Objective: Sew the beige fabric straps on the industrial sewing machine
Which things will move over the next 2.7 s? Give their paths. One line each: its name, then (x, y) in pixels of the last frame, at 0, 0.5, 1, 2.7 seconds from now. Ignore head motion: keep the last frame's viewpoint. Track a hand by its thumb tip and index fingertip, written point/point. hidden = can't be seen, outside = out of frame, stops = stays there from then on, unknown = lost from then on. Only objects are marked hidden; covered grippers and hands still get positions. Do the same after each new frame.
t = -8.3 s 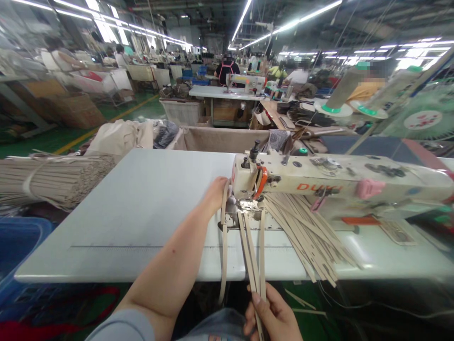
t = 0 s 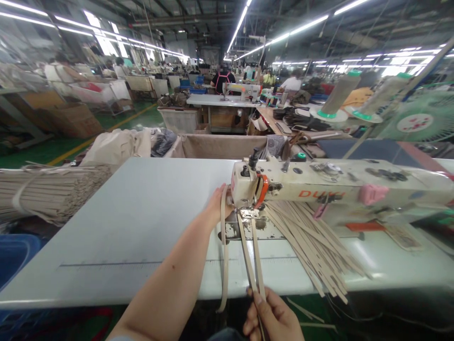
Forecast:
small bunch of beige straps: (257, 275) (298, 253) hidden hidden
beige fabric strap: (246, 252) (243, 240) (241, 231) hidden
right hand: (253, 291)/(246, 293) (293, 262)/(291, 256) (300, 246)/(307, 235) (304, 242)/(303, 245)

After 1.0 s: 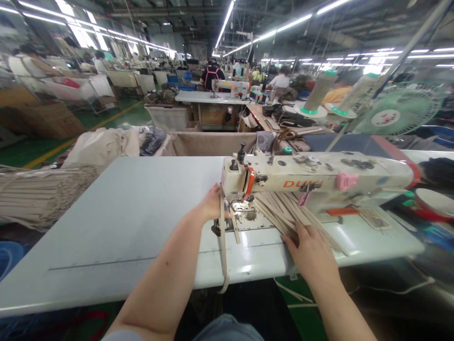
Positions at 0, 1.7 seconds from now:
left hand: (229, 217)/(231, 192) (225, 195)/(231, 193)
right hand: (287, 233)/(294, 223) (291, 230)/(290, 232)

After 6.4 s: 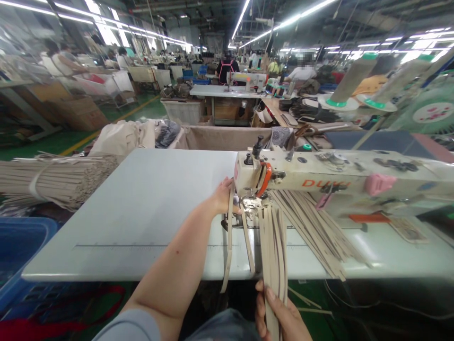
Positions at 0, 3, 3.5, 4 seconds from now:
right hand: (266, 282)/(255, 286) (251, 267)/(250, 281) (252, 265)/(250, 276) (257, 279)/(253, 286)

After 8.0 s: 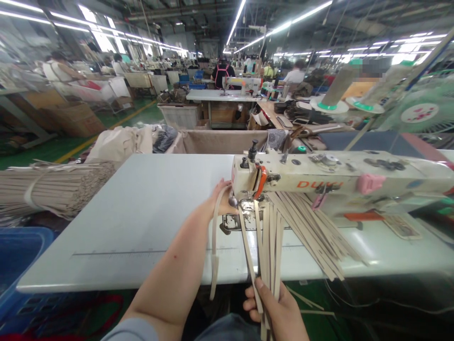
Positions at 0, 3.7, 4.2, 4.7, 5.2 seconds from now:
long beige fabric strap: (214, 237) (219, 232) (221, 238) (223, 245) (224, 245)
beige fabric strap: hidden (249, 250) (248, 249) (246, 238) (242, 221)
left hand: (237, 212)/(237, 185) (238, 190)/(241, 183) unknown
right hand: (256, 273)/(254, 283) (253, 277)/(252, 283) (255, 276)/(253, 283) (260, 280)/(253, 282) (264, 287)/(255, 286)

